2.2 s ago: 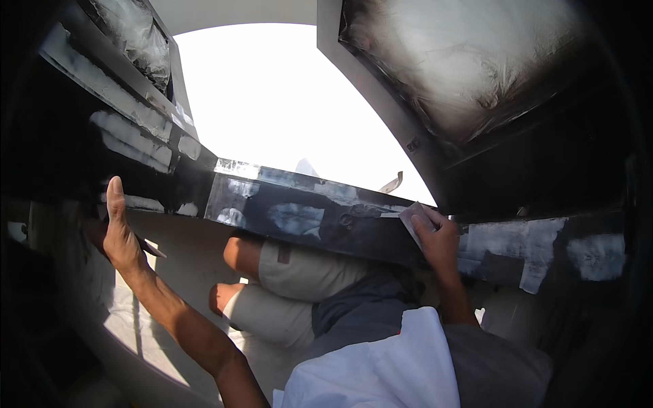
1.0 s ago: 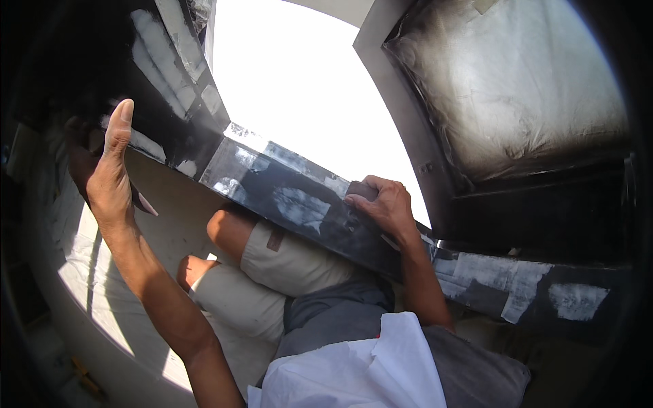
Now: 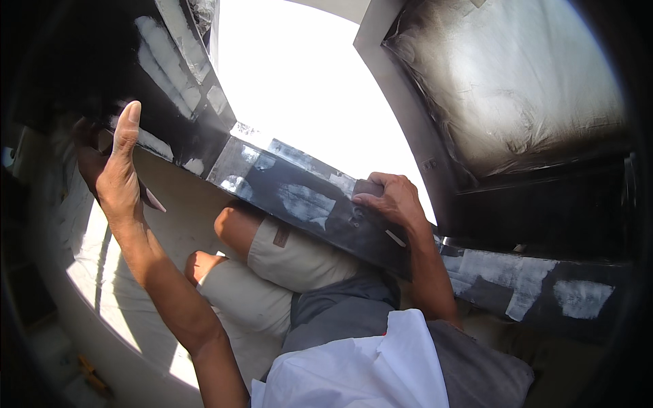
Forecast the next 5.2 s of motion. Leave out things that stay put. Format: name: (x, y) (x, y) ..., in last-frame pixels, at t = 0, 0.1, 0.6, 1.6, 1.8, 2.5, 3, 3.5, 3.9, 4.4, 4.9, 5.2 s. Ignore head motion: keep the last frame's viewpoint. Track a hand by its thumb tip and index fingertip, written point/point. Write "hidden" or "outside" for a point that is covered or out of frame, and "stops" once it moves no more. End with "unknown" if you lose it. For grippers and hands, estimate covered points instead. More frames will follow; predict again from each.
folded gray sandpaper: (367, 190) (369, 189) (366, 191) (361, 187) (369, 192) (362, 187) (358, 195) (348, 207) (353, 206) (348, 204) stops
pinkish sandpaper sheet: (150, 198) (150, 197) (149, 198) (150, 195) (150, 195) (151, 195) (156, 191) (160, 187) (154, 191) stops
left hand: (138, 114)/(109, 111) (138, 109)/(105, 108) (134, 116)/(106, 112) (132, 118)/(103, 112) (132, 117)/(100, 111) (138, 115)/(111, 112) (159, 120)/(150, 104) (141, 104)/(149, 89) (144, 98)/(115, 101) stops
right hand: (354, 201)/(369, 192) (352, 201)/(368, 190) (353, 202)/(366, 189) (353, 197)/(366, 185) (357, 202)/(368, 188) (355, 203)/(367, 189) (356, 201)/(360, 198) (352, 194)/(350, 193) (353, 199)/(353, 197) (351, 209)/(352, 203) (359, 199)/(352, 199) (353, 200)/(351, 196)

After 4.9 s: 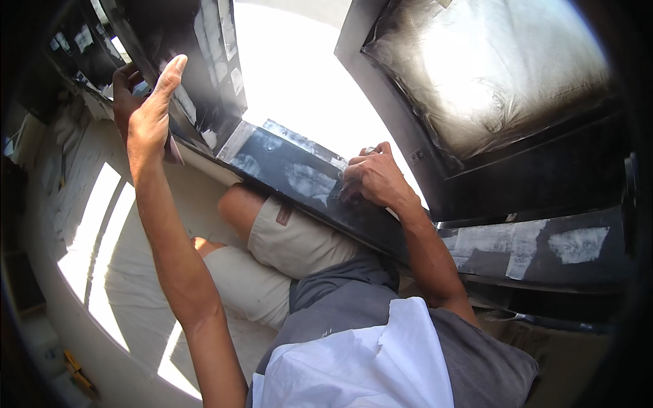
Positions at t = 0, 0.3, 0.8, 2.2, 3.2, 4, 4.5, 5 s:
folded gray sandpaper: (350, 188) (346, 185) (344, 187) (389, 211) (399, 205) (400, 211) (414, 249) (418, 227)
left hand: (180, 65)/(150, 68) (178, 65)/(149, 68) (180, 64)/(148, 67) (177, 70)/(149, 71) (178, 74)/(149, 74) (173, 74)/(146, 71) (159, 82)/(141, 76) (157, 83)/(137, 77)
right hand: (357, 183)/(350, 183) (352, 183)/(349, 180) (351, 183)/(349, 179) (383, 211)/(395, 205) (398, 207)/(400, 201) (396, 209)/(400, 197) (418, 217)/(416, 215) (425, 197)/(421, 202)

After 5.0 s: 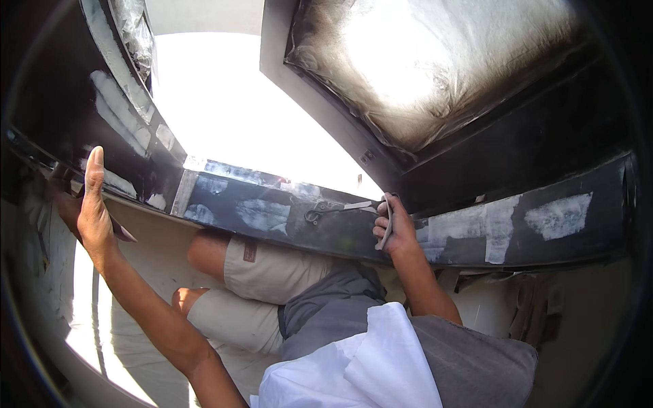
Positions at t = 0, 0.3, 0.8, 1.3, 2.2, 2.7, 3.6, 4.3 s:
folded gray sandpaper: (387, 224) (386, 233) (385, 238) (381, 232) (376, 218) (372, 214) (364, 194) (359, 167)
black window sash with plastic-covered pane: (426, 61) (426, 61) (426, 61) (426, 61) (426, 61) (425, 68) (448, 59) (461, 63)
metal window stay arm: (344, 207) (344, 207) (348, 209) (347, 209) (345, 203) (344, 202) (343, 192) (331, 181)
left hand: (92, 165)/(74, 161) (95, 165)/(75, 161) (94, 165)/(74, 160) (93, 163)/(71, 163) (94, 163)/(75, 160) (93, 164)/(71, 161) (104, 166)/(83, 157) (104, 160)/(79, 156)
right hand: (386, 193)/(383, 199) (390, 202)/(384, 206) (400, 207)/(388, 203) (397, 198)/(384, 199) (388, 183)/(378, 182) (391, 181)/(381, 178) (372, 156)/(365, 151) (365, 121)/(346, 128)

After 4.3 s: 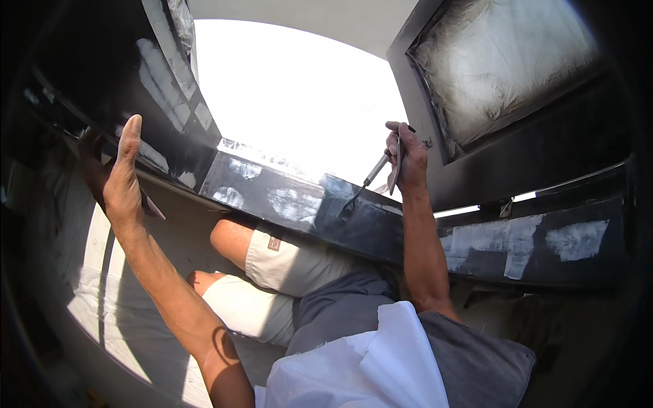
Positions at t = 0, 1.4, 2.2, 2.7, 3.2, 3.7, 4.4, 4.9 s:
folded gray sandpaper: (395, 169) (375, 251) (336, 195) (317, 220) (334, 204) (306, 208) (286, 210) (292, 211)
black window sash with plastic-covered pane: (502, 80) (499, 107) stops
metal window stay arm: (368, 180) (372, 238) stops
left hand: (140, 130)/(112, 123) (125, 141)/(126, 125) (129, 129)/(128, 117) (136, 127)/(134, 115) (139, 123)/(138, 111) (135, 129)/(134, 118) (140, 130)/(142, 113) (143, 126)/(147, 110)
right hand: (405, 125)/(386, 129) (367, 244)/(366, 226) (337, 203)/(336, 191) (324, 219)/(324, 207) (331, 214)/(337, 197) (298, 216)/(309, 198) (276, 212)/(294, 204) (276, 213)/(296, 203)

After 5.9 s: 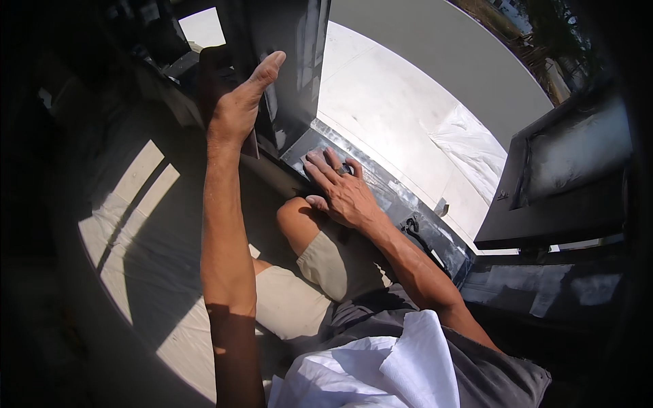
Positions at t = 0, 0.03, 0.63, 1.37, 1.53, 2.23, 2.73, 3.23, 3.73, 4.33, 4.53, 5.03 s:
folded gray sandpaper: (317, 161) (318, 161) (341, 194) (322, 180) (304, 157) (313, 166) (333, 187) (346, 193) (349, 169) (330, 175) (334, 166) (293, 159)
left hand: (275, 68)/(274, 56) (275, 66)/(274, 55) (264, 70)/(265, 61) (270, 77)/(274, 62) (281, 72)/(283, 58) (276, 76)/(280, 62) (270, 78)/(273, 66) (265, 79)/(271, 63) (271, 78)/(280, 64) (268, 78)/(271, 65) (270, 78)/(271, 63) (267, 75)/(264, 66)
right hand: (318, 204)/(317, 171) (317, 202)/(316, 168) (333, 222)/(328, 197) (318, 203)/(310, 180) (314, 187)/(302, 166) (320, 192)/(305, 173) (342, 217)/(327, 193) (344, 219)/(341, 193) (340, 190)/(340, 165) (329, 202)/(324, 174) (328, 189)/(331, 160) (290, 179)/(294, 156)

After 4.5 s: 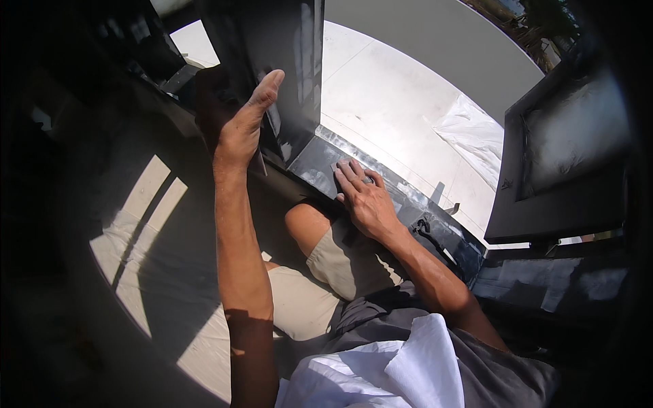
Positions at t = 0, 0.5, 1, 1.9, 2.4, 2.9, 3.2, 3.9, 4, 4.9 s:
folded gray sandpaper: (344, 170) (303, 166) (294, 172) (311, 155) (332, 146) (344, 138) (307, 162) (304, 166) (310, 156) (309, 154)
left hand: (273, 91)/(272, 73) (269, 88)/(266, 76) (266, 87)/(263, 78) (267, 85)/(264, 76) (266, 88)/(263, 79) (278, 92)/(285, 82) (276, 91)/(288, 76) (279, 88)/(291, 75) (277, 89)/(291, 74) (271, 98)/(282, 82)
right hand: (340, 194)/(340, 165) (301, 186)/(304, 162) (301, 199)/(289, 177) (312, 177)/(302, 167) (341, 160)/(334, 148) (346, 146)/(343, 140) (315, 168)/(298, 164) (316, 174)/(297, 171) (320, 164)/(301, 160) (316, 162)/(304, 157)

